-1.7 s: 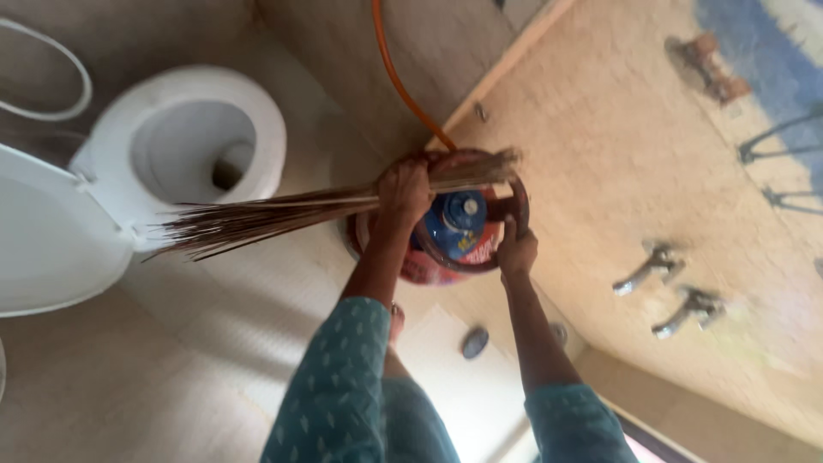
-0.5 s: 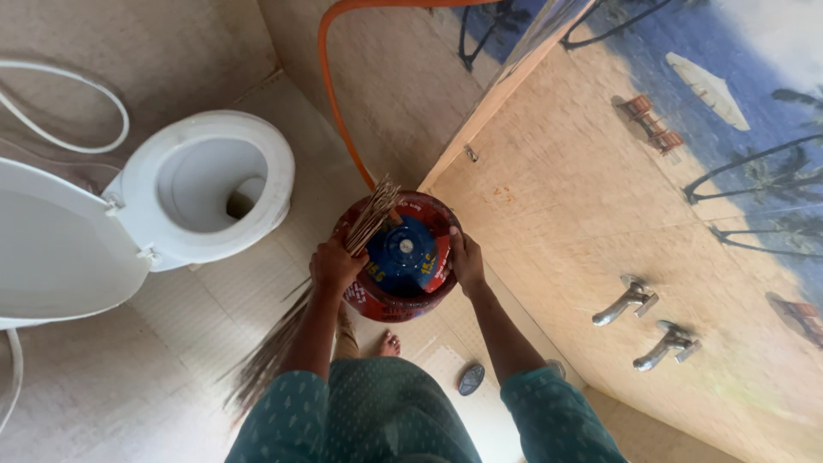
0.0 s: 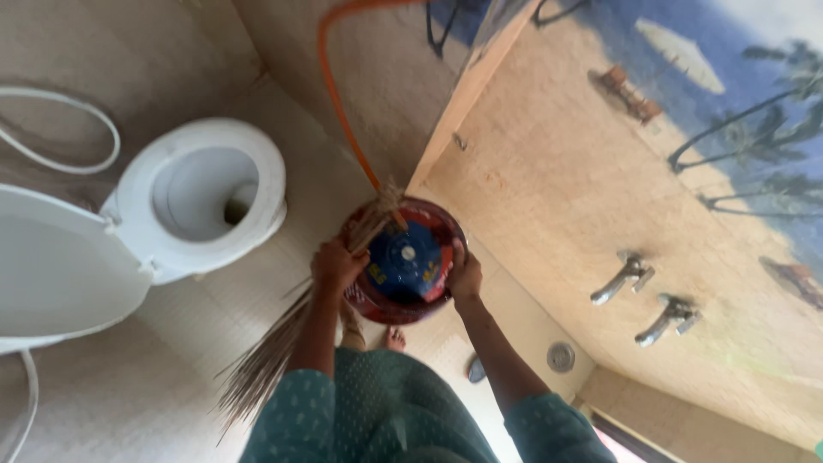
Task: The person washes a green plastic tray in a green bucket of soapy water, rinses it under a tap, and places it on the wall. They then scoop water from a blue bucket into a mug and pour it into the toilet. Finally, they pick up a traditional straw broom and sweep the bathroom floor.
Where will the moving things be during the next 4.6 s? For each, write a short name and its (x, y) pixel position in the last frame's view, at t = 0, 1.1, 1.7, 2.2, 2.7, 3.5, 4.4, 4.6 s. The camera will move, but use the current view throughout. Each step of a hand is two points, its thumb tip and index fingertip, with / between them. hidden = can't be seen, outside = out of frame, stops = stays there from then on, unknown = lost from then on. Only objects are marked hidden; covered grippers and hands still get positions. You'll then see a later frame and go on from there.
straw broom: (315, 293) (385, 275) (368, 251) (373, 252) (351, 198) (383, 244) (413, 240) (403, 248)
red gas cylinder: (404, 261) (442, 240) (458, 255) (456, 256) (446, 241) (450, 233) (468, 219) (468, 221)
left hand: (369, 251)/(355, 234) (426, 250)/(406, 223) (443, 251)/(442, 213) (437, 244)/(435, 215) (431, 208)/(435, 184) (431, 234)/(420, 194) (457, 227)/(437, 183) (454, 235)/(432, 203)
right hand: (457, 237)/(449, 259) (492, 193)/(493, 212) (525, 252)/(516, 270) (529, 253)/(513, 264) (520, 236)/(501, 249) (512, 208)/(507, 227) (532, 198)/(538, 201) (524, 207)/(539, 199)

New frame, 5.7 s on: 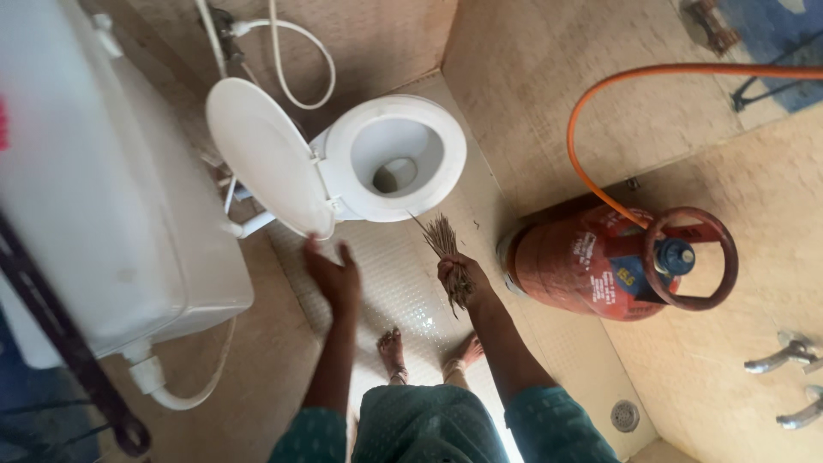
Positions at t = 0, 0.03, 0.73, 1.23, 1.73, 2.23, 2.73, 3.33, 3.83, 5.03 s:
straw broom: (447, 257) (447, 258) (481, 262) (499, 268) (517, 260) (502, 172) (496, 164) (511, 182) (517, 204) (554, 214)
white toilet lid: (270, 157) (271, 159) (387, 160) stops
thin loose straw: hidden hidden hidden hidden hidden (438, 192) (442, 216) (446, 239) (474, 228) (430, 255)
left hand: (346, 242)/(315, 230) (337, 237)/(298, 228) (458, 250)/(467, 242) (514, 258)/(510, 273) (519, 258)/(523, 272) (404, 294)/(447, 295) (380, 274)/(432, 262) (421, 256)/(433, 252) (491, 249)/(489, 235) (488, 312)/(459, 273)
right hand: (450, 255)/(451, 259) (450, 256)/(450, 259) (481, 263)/(479, 267) (503, 332)/(491, 321) (498, 296)/(504, 292) (470, 231)/(480, 219) (455, 224)/(464, 211) (484, 232)/(475, 240) (538, 262)/(495, 257) (539, 275)/(542, 271)

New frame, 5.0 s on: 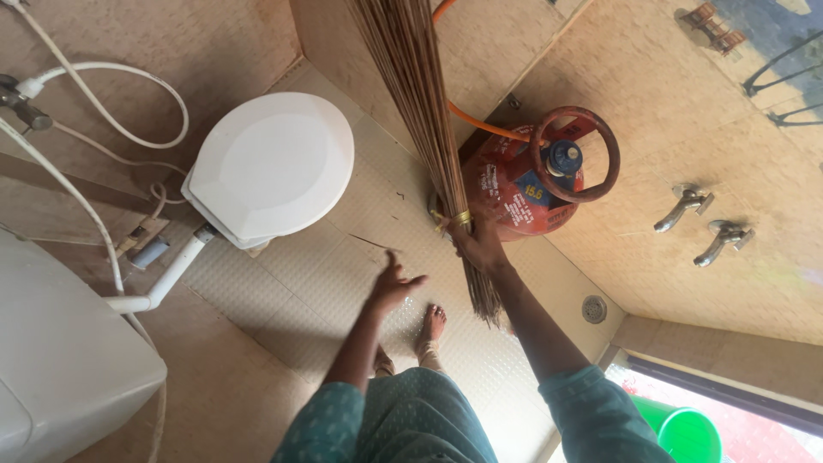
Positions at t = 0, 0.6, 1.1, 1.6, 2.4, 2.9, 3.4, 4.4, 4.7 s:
straw broom: (437, 161) (409, 239) (392, 240) (405, 200) (412, 298) (431, 306) (414, 295) (400, 360) (461, 324)
left hand: (422, 276)/(385, 250) (372, 257)/(372, 249) (348, 236)/(352, 234) (353, 225)/(357, 222) (346, 263)/(348, 261) (361, 299)/(359, 293) (372, 285)/(371, 278) (418, 377)/(410, 368) (417, 389)/(410, 382)
right hand: (445, 223)/(450, 219) (407, 263)/(411, 262) (387, 251)/(391, 248) (382, 223)/(387, 221) (378, 297)/(383, 293) (420, 299)/(423, 301) (429, 313)/(425, 324) (429, 373)/(435, 374) (480, 350)/(478, 355)

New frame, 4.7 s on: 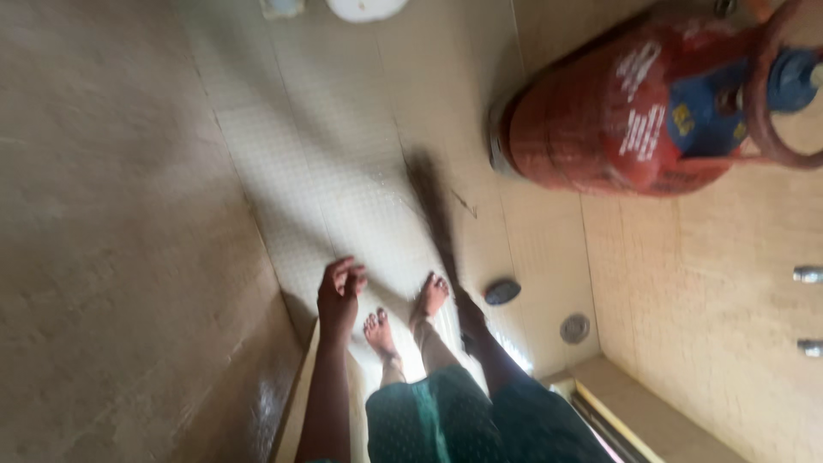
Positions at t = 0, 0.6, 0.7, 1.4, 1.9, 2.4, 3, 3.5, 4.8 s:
straw broom: (445, 244) (442, 225) (487, 254) (556, 320) (526, 271) (249, 135) (217, 136) (288, 150) (428, 223)
left hand: (356, 266)/(353, 255) (382, 264)/(380, 252) (391, 262)/(389, 251) (492, 262)/(490, 251) (506, 221)/(503, 209) (262, 165)/(261, 155) (182, 164)/(183, 156) (238, 153)/(237, 143) (477, 205)/(478, 190)
right hand: (447, 283)/(440, 289) (456, 275)/(453, 269) (490, 289)/(481, 293) (538, 339)/(525, 349) (524, 303)/(511, 309) (291, 166)/(295, 157) (248, 214)/(263, 192) (339, 203)/(355, 187) (445, 255)/(434, 270)

